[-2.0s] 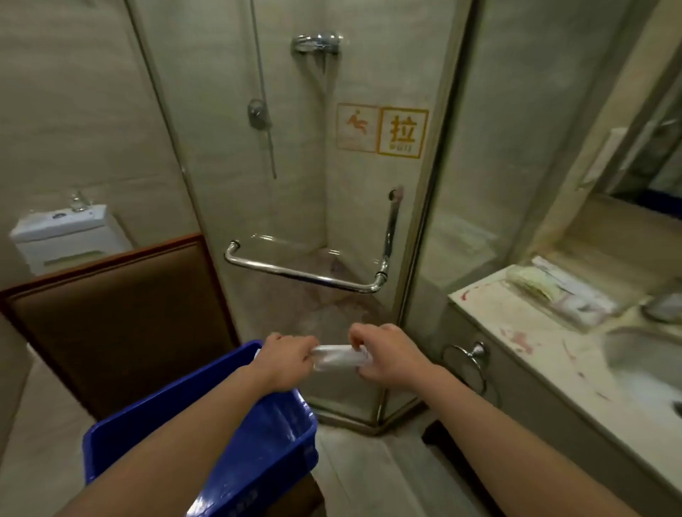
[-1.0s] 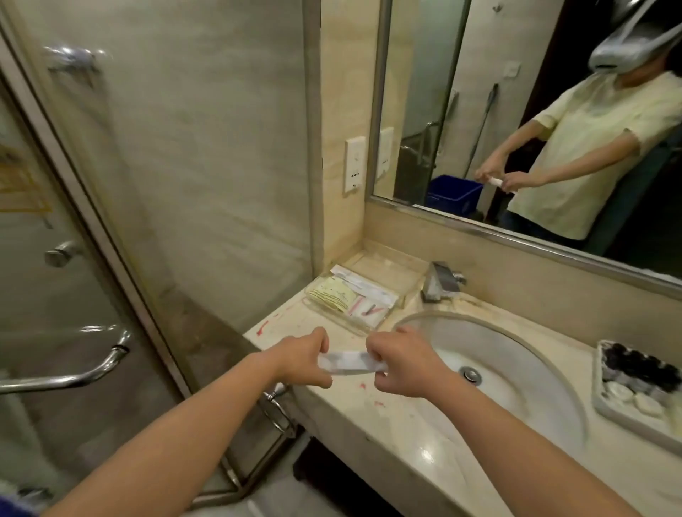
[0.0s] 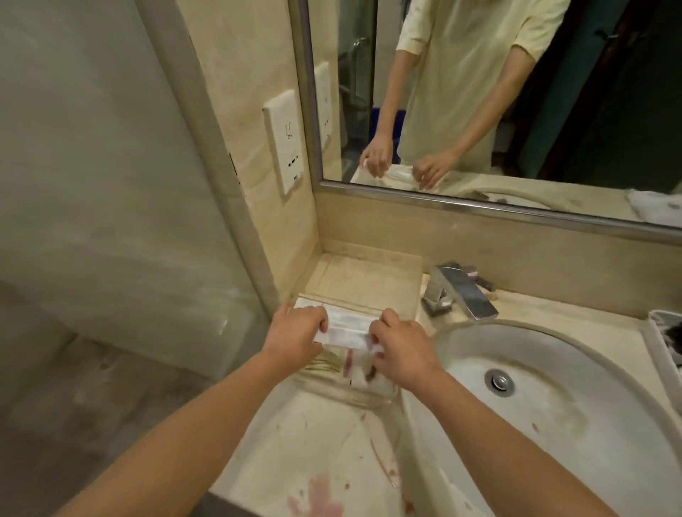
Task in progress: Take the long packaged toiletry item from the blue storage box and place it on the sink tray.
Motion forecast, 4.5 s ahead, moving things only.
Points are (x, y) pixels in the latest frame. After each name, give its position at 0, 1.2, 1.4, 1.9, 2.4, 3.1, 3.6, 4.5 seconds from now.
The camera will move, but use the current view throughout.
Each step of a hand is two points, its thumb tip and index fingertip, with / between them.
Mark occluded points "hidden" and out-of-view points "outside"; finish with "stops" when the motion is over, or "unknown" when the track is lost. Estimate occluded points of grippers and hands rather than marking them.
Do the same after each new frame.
long white toiletry packet: (345, 335) (345, 327) (345, 327) (346, 326) (345, 323) stops
left hand: (316, 343)/(323, 329) (331, 349)/(326, 321) (330, 379)/(325, 327) (312, 393)/(330, 330) (311, 386)/(334, 322) (313, 385)/(326, 347) (311, 351)/(290, 325) (284, 353)/(269, 325)
right hand: (378, 352)/(372, 338) (341, 364)/(361, 333) (343, 396)/(361, 335) (355, 402)/(361, 334) (355, 399)/(360, 332) (353, 393)/(346, 375) (371, 377)/(403, 356) (389, 388)/(390, 359)

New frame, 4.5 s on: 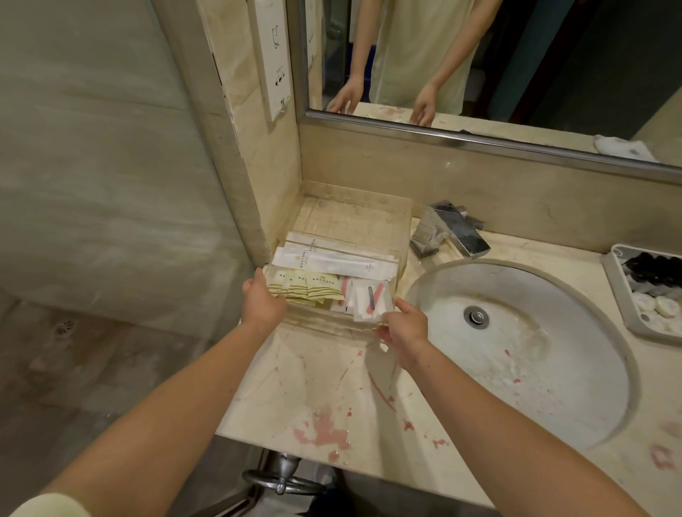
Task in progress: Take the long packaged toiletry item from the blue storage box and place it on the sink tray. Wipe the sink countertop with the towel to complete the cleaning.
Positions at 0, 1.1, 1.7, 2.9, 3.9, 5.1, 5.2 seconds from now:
long white toiletry packet: (335, 263) (343, 244) (343, 240) (343, 218) (352, 221) stops
clear plastic tray of toiletries: (331, 286) (343, 258) (343, 253) (347, 230) (352, 235) stops
left hand: (276, 298)/(257, 271) (314, 284)/(306, 254) (319, 292)/(338, 268) (329, 257)/(332, 237) (364, 294)/(362, 257) outside outside
right hand: (386, 325)/(385, 298) (386, 296)/(383, 274) (373, 302)/(362, 278) (390, 271)/(377, 258) (402, 310)/(395, 271) outside outside

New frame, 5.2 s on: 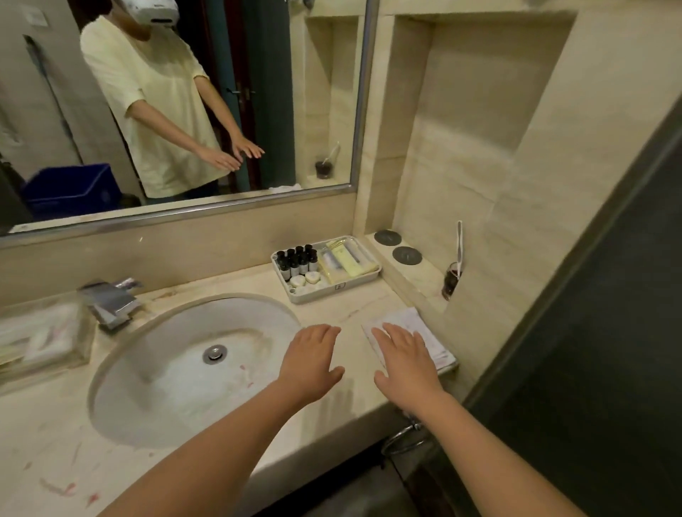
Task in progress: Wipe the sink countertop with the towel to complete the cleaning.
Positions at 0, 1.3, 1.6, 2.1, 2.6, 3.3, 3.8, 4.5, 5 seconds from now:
folded white towel: (413, 341) (404, 335) (405, 337) (392, 318) (378, 304) (365, 318) (350, 342) (338, 376) (300, 415)
left hand: (345, 362)/(340, 322) (399, 347)/(388, 324) (399, 345)/(385, 324) (384, 323)/(372, 305) (374, 308)/(363, 290) (357, 327)/(343, 307) (340, 358)/(320, 337) (328, 395)/(304, 373) (293, 441)/(265, 415)
right hand: (375, 365)/(373, 323) (407, 349)/(401, 327) (407, 351)/(399, 327) (390, 328)/(385, 307) (377, 314)/(373, 292) (362, 331)/(355, 306) (348, 360)/(333, 334) (338, 395)/(319, 365) (307, 440)/(281, 403)

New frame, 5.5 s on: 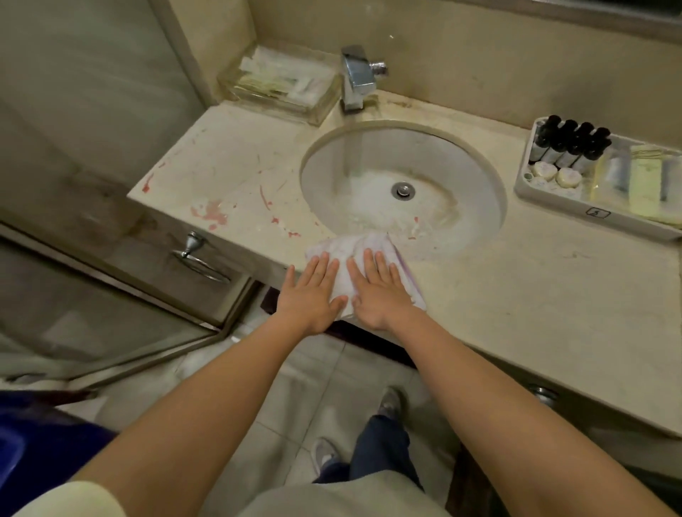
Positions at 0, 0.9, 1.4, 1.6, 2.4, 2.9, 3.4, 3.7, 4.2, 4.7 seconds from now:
folded white towel: (361, 278) (300, 234) (280, 204) (272, 187) (225, 141) (217, 133) (198, 159) (187, 172) (187, 189) (206, 204)
left hand: (344, 291)/(332, 256) (287, 237)/(270, 214) (266, 204)/(254, 182) (258, 186)/(248, 165) (209, 141)/(201, 123) (202, 137)/(193, 118) (182, 166)/(168, 146) (173, 183)/(153, 167) (176, 201)/(153, 187) (197, 216)/(173, 199)
right hand: (355, 295)/(352, 255) (304, 245)/(290, 215) (279, 212)/(272, 183) (268, 197)/(266, 168) (214, 149)/(216, 124) (205, 141)/(209, 117) (188, 169)/(186, 144) (177, 186)/(169, 161) (181, 203)/(168, 181) (208, 219)/(190, 195)

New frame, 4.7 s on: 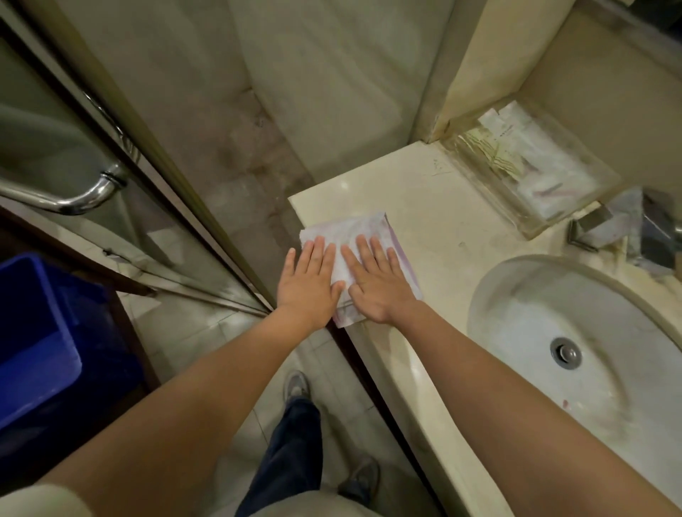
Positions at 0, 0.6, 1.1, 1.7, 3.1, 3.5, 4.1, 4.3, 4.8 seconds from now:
folded white towel: (357, 265) (382, 313) (407, 360) (410, 360) (415, 198) (422, 189) (404, 252) (402, 291) (442, 398)
left hand: (341, 275)/(329, 240) (366, 325)/(357, 284) (392, 370)/(385, 324) (407, 364)/(387, 319) (410, 193)/(418, 162) (416, 185)/(425, 156) (398, 249)/(411, 213) (397, 287)/(410, 249) (433, 398)/(451, 353)
right hand: (349, 280)/(347, 242) (378, 334)/(377, 292) (407, 385)/(405, 338) (403, 393)/(409, 335) (400, 208)/(422, 179) (406, 198)/(430, 171) (388, 265)/(414, 235) (387, 306)/(415, 275) (421, 419)/(452, 387)

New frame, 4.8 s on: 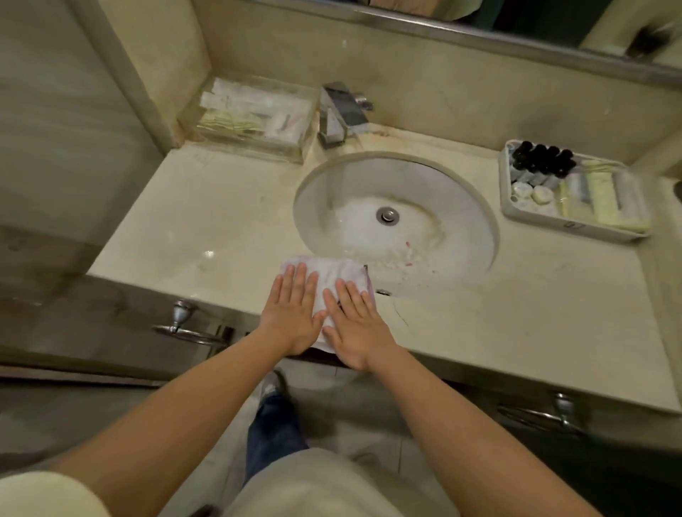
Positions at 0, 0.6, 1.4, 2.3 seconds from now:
folded white towel: (327, 298) (453, 333) (567, 342) (598, 314)
left hand: (323, 304)/(309, 267) (447, 336)/(438, 295) (577, 342)/(566, 302) (614, 315)/(601, 277)
right hand: (325, 323)/(328, 287) (446, 353)/(450, 317) (581, 356)/(579, 320) (613, 339)/(611, 290)

